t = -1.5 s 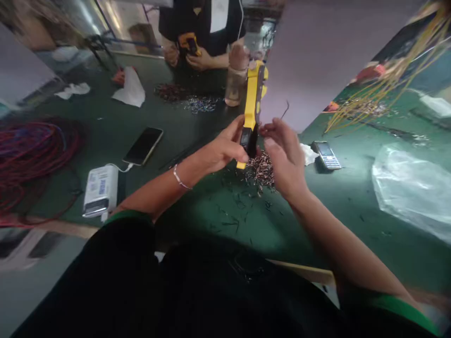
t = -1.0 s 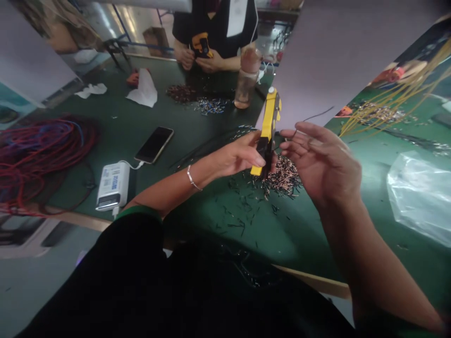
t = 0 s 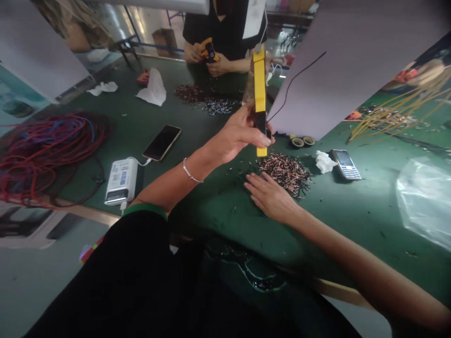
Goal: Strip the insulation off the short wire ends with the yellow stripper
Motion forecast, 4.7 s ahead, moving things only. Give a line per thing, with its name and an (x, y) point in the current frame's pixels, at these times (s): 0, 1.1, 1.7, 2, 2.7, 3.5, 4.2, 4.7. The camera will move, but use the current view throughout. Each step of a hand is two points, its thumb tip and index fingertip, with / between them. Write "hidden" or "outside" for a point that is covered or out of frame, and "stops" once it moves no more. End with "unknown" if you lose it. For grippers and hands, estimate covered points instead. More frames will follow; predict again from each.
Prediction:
yellow and black wire stripper: (260, 103) (263, 97) (267, 106) (266, 104) (270, 112) (270, 107) (269, 109) (278, 139)
thin black wire: (290, 82) (302, 71) (308, 77) (310, 75) (303, 95) (309, 82) (312, 81) (300, 127)
pile of insulation scraps: (285, 175) (298, 168) (300, 165) (306, 168) (302, 163) (293, 167) (296, 160) (315, 156)
left hand: (270, 140)/(273, 112) (271, 138)/(270, 114) (272, 141)/(273, 120) (272, 140)/(272, 118) (270, 145)/(275, 126) (270, 142)/(275, 123) (269, 142)/(275, 121) (272, 166)/(282, 149)
right hand: (252, 197)/(240, 184) (254, 169)/(248, 162) (274, 174)/(265, 165) (236, 198)/(227, 186) (278, 196)/(269, 181) (299, 196)/(302, 183) (271, 183)/(272, 167) (294, 169)/(285, 159)

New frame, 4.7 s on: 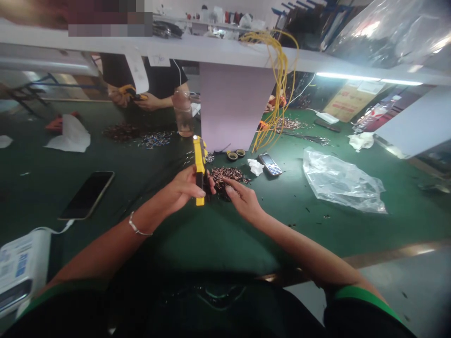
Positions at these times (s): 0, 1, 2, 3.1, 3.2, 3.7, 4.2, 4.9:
yellow and black wire stripper: (200, 170) (206, 172) (207, 195) (210, 199) (208, 199) (207, 199) (207, 196) (200, 187)
thin black wire: (217, 155) (238, 183) (235, 190) (235, 191) (234, 190) (234, 191) (235, 192) (240, 190)
left hand: (201, 194)/(207, 176) (195, 198)/(216, 177) (196, 222)/(220, 203) (204, 226)/(219, 215) (205, 226)/(219, 216) (207, 224)/(214, 219) (210, 221)/(211, 215) (202, 213)/(207, 203)
right hand: (227, 188)/(220, 180) (242, 185)/(235, 181) (237, 192)/(229, 190) (238, 193)/(230, 193) (238, 193)/(230, 193) (238, 193)/(230, 193) (237, 192)/(232, 194) (240, 190)/(236, 190)

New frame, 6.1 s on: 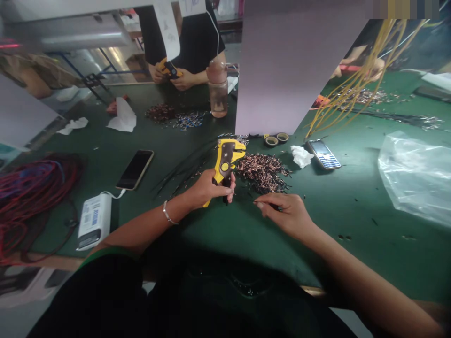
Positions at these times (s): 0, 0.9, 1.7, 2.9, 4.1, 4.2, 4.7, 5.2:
yellow and black wire stripper: (225, 168) (235, 180) (242, 187) (237, 182) (240, 190) stops
thin black wire: (254, 202) (270, 191) (261, 198) (258, 194) (271, 187) stops
left hand: (236, 193)/(234, 183) (237, 208)/(244, 195) (243, 214)/(247, 202) (243, 206)/(238, 200) (237, 219)/(245, 213) (237, 220)/(245, 213) (240, 220)/(242, 213) (241, 219)/(240, 210)
right hand: (260, 203)/(252, 206) (276, 192)/(267, 197) (266, 199)/(260, 207) (267, 196)/(259, 202) (272, 189)/(270, 196) (272, 188)/(269, 196) (271, 189)/(267, 194) (273, 187)/(269, 190)

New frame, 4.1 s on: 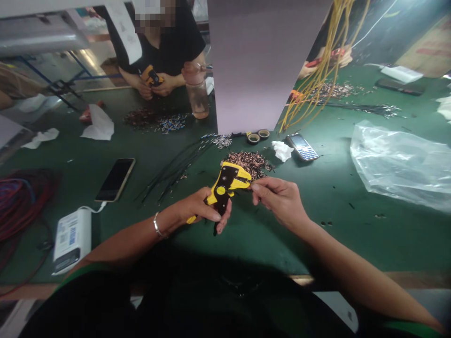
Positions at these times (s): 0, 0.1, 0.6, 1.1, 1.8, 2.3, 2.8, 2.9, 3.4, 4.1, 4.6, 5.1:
yellow and black wire stripper: (222, 192) (223, 191) (222, 192) (220, 191) (219, 185) (213, 176) (214, 178) (213, 178) (212, 176) (223, 187) stops
thin black wire: (252, 185) (252, 185) (252, 185) (252, 184) (249, 184) (245, 188) (235, 202) (235, 201) (247, 192) (248, 188) (242, 193) (245, 191)
left hand: (221, 221)/(229, 213) (221, 222)/(229, 214) (224, 221)/(227, 214) (225, 220)/(225, 212) (221, 214)/(224, 206) (222, 201)/(222, 194) (226, 203)/(224, 195) (226, 204)/(224, 195) (222, 204)/(220, 194) (225, 216)/(234, 200) (229, 220)/(234, 206) (228, 218)/(235, 206)
right hand: (253, 186)/(252, 194) (253, 186)/(252, 194) (252, 187)/(250, 193) (253, 185)/(251, 188) (253, 184)/(249, 187) (248, 189)/(244, 195) (238, 204)/(233, 210) (238, 203)/(235, 210) (249, 192)/(247, 197) (252, 192)/(244, 194) (244, 203)/(239, 201) (248, 199)/(243, 195)

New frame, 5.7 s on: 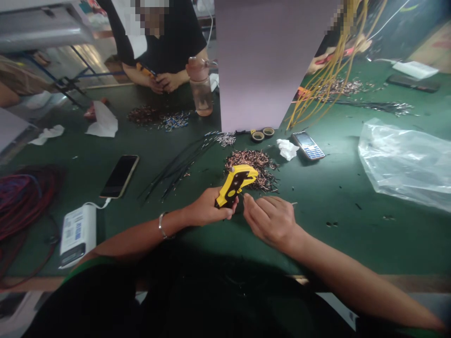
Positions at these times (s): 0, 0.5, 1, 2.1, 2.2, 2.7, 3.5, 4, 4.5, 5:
yellow and black wire stripper: (232, 190) (232, 190) (223, 181) (227, 191) stops
thin black wire: (244, 194) (242, 193) (245, 187) (256, 182) stops
left hand: (235, 215)/(235, 206) (237, 213)/(231, 207) (227, 208)/(231, 200) (224, 221)/(238, 210) (225, 222)/(238, 211) (228, 220)/(236, 212) (228, 220)/(234, 212) (229, 220)/(235, 212) (230, 219)/(233, 212) (231, 217)/(232, 211)
right hand: (246, 204)/(240, 203) (245, 203)/(240, 203) (253, 191)/(243, 190) (260, 184)/(256, 186) stops

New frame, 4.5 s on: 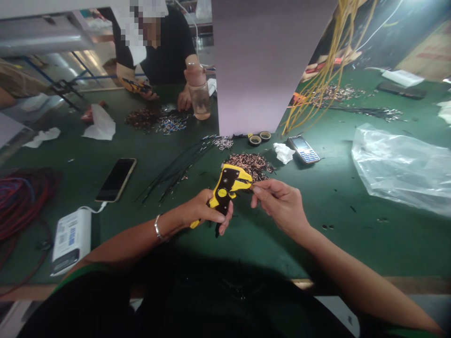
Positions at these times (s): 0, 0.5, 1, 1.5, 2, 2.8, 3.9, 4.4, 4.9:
yellow and black wire stripper: (223, 194) (223, 193) (221, 186) (215, 176) (213, 177) (216, 179) (227, 191) (227, 190) (223, 190)
thin black wire: (253, 187) (253, 186) (254, 185) (250, 188) (238, 202) (258, 185) (242, 198) (239, 197) (258, 184)
left hand: (228, 223)/(231, 215) (229, 220)/(230, 214) (227, 213)/(220, 209) (221, 201)/(222, 194) (225, 202)/(223, 193) (220, 207)/(228, 191) (233, 217)/(232, 209) (234, 214)/(226, 209) (227, 219)/(232, 209)
right hand: (254, 189)/(251, 191) (254, 188)/(251, 190) (255, 185)/(251, 187) (252, 190)/(248, 191) (241, 204)/(235, 207) (260, 186)/(254, 188) (245, 207)/(235, 203) (243, 208)/(233, 206) (259, 185)/(254, 186)

